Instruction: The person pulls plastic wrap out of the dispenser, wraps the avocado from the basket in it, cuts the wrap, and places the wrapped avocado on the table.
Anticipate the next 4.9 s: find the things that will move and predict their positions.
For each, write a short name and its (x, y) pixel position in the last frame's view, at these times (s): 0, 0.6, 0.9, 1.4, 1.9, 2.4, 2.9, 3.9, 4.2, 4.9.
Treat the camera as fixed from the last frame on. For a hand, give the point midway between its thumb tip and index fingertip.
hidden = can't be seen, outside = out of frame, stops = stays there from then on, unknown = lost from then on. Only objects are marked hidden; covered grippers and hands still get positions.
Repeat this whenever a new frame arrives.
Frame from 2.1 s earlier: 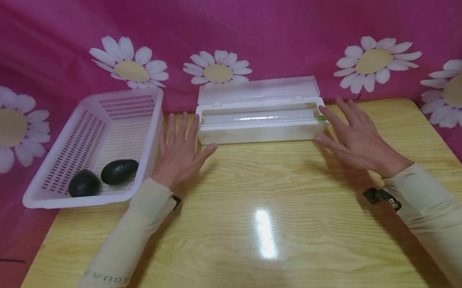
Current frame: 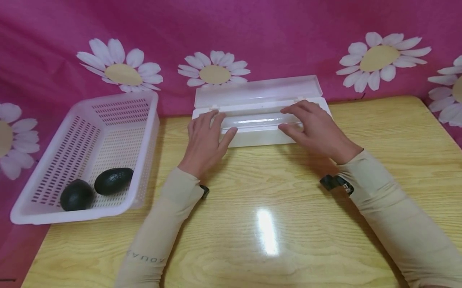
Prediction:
right hand: (281, 121) (280, 125) (280, 126) (280, 128) (284, 125) (285, 122) (286, 120) (289, 117) (290, 116) (294, 115)

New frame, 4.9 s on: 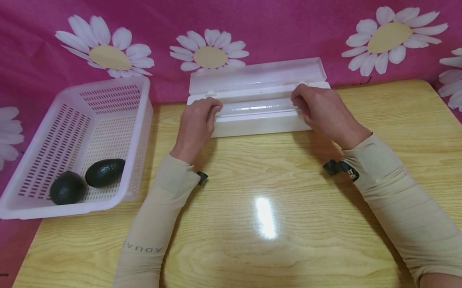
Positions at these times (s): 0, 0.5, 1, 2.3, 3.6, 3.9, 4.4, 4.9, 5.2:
clear plastic wrap sheet: (257, 105) (257, 104) (257, 104) (259, 100) (262, 90) (263, 88) (265, 85) (268, 82) (268, 78)
left hand: (224, 108) (223, 106) (221, 105) (216, 97) (204, 87) (201, 83) (194, 72) (186, 63) (178, 56)
right hand: (296, 102) (296, 101) (297, 98) (309, 88) (329, 70) (334, 66) (347, 54) (366, 36) (376, 18)

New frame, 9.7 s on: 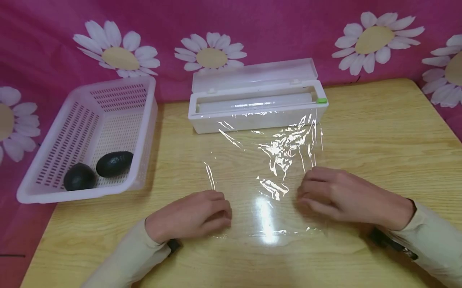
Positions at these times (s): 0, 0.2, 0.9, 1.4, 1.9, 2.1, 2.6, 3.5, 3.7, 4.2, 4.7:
dark oval avocado: (115, 164) (115, 164) (115, 164) (115, 164) (115, 164) (115, 164) (115, 164) (117, 160) (117, 160) (116, 159) (109, 151)
left hand: (232, 220) (233, 204) (228, 169) (226, 162) (205, 153) (176, 142) (128, 137) (133, 160) (132, 161) (130, 159) (123, 152)
right hand: (299, 200) (292, 178) (283, 163) (280, 159) (285, 170) stops

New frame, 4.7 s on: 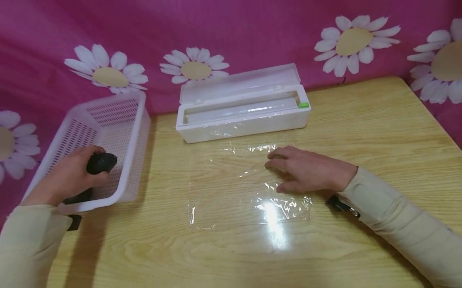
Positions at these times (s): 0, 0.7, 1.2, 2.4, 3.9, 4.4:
dark oval avocado: (102, 163) (98, 152) (115, 149) (175, 158) (230, 172) (240, 177)
left hand: (116, 163) (114, 150) (127, 149) (184, 157) (238, 171) (247, 177)

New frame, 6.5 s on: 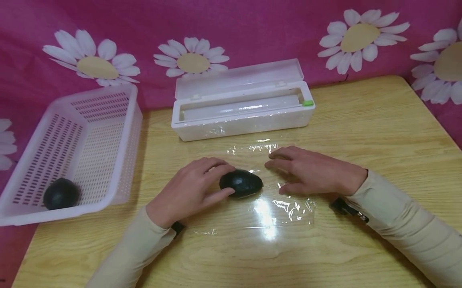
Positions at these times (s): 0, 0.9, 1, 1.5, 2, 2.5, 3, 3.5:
clear plastic wrap sheet: (249, 176) (249, 176) (249, 176) (246, 177) (246, 176) (245, 174) (246, 171) (246, 163)
left hand: (237, 179) (214, 210) (210, 221) (201, 231) (196, 223) (193, 222) (198, 218) (198, 201)
right hand: (275, 177) (284, 209) (290, 216) (306, 215) (299, 213) (300, 213) (303, 208) (304, 196)

